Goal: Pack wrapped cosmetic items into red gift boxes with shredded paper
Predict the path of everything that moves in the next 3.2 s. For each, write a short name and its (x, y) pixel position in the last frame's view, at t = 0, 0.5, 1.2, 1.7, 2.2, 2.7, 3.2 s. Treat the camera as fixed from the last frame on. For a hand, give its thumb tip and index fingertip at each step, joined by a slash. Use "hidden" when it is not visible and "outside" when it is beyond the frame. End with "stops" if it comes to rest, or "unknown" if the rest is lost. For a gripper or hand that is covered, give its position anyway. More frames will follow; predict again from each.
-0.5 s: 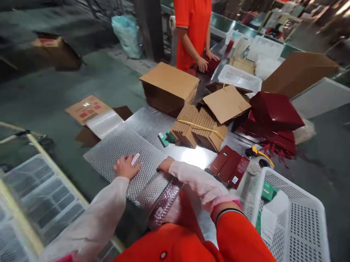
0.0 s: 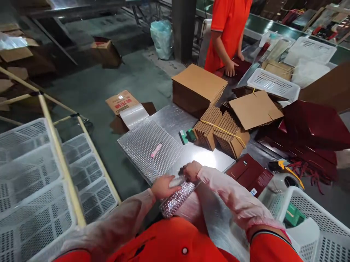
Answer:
bubble-wrapped dark red box: (178, 199) (185, 198) (194, 197) (195, 197) (203, 197) (205, 197) (204, 209)
left hand: (177, 186)/(175, 180) (158, 170)/(159, 164) (163, 171)/(164, 162) (193, 188)/(192, 178) (199, 208)/(199, 193) (199, 210)/(201, 194) (198, 220)/(204, 206)

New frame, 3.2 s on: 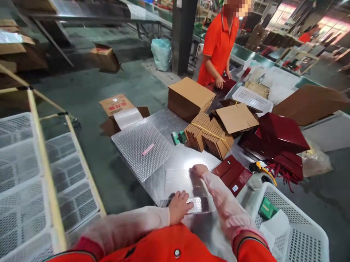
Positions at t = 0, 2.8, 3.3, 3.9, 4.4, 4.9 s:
bubble-wrapped dark red box: (191, 205) (185, 209) (185, 209) (188, 207) (184, 206) (183, 202)
small green box: (176, 138) (179, 195) (178, 197) (183, 196) (174, 196) (171, 188)
small green box: (183, 137) (191, 194) (190, 195) (194, 194) (185, 196) (182, 191)
left hand: (185, 215)/(192, 202) (178, 197)/(181, 192) (180, 197)/(180, 195) (179, 193)/(180, 194) (175, 211)/(181, 199) (177, 203)/(181, 194)

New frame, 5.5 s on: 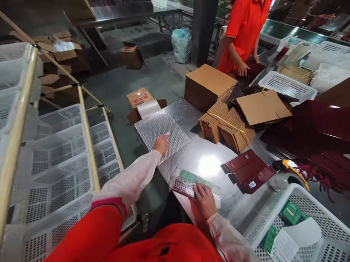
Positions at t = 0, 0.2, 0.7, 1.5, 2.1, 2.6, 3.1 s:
bubble-wrapped dark red box: (192, 189) (193, 188) (193, 189) (161, 139) (160, 142) (163, 138) (164, 140)
small green box: (188, 177) (187, 177) (187, 177) (156, 139) (155, 141) (156, 139) hidden
small green box: (201, 183) (201, 183) (201, 182) (165, 133) (163, 135) (167, 133) hidden
bubble wrap sheet: (161, 133) (161, 133) (162, 135) (154, 123) stops
left hand: (168, 143)/(169, 139) (165, 137)/(165, 133) (161, 147)/(161, 147) (166, 159)/(169, 159) (170, 150)/(172, 152) (163, 148)/(163, 139) (159, 145)/(161, 146)
right hand: (195, 196)/(192, 187) (195, 197)/(192, 187) (200, 195)/(192, 187) (171, 143)/(165, 140) (174, 146)/(163, 139) (172, 145)/(166, 141) (171, 142)/(172, 144)

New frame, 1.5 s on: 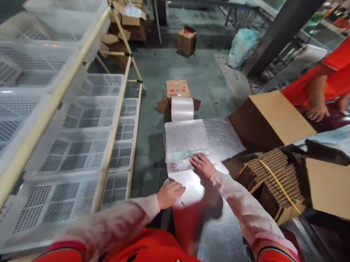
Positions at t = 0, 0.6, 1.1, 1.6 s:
bubble-wrapped dark red box: (186, 161) (183, 163) (188, 162) (191, 169)
left hand: (182, 189)/(185, 189) (190, 178)/(190, 179) (184, 174)/(187, 162) (182, 171)/(183, 170)
right hand: (193, 168)/(188, 161) (195, 174)/(187, 161) (193, 172)/(189, 163) (197, 175)/(195, 173)

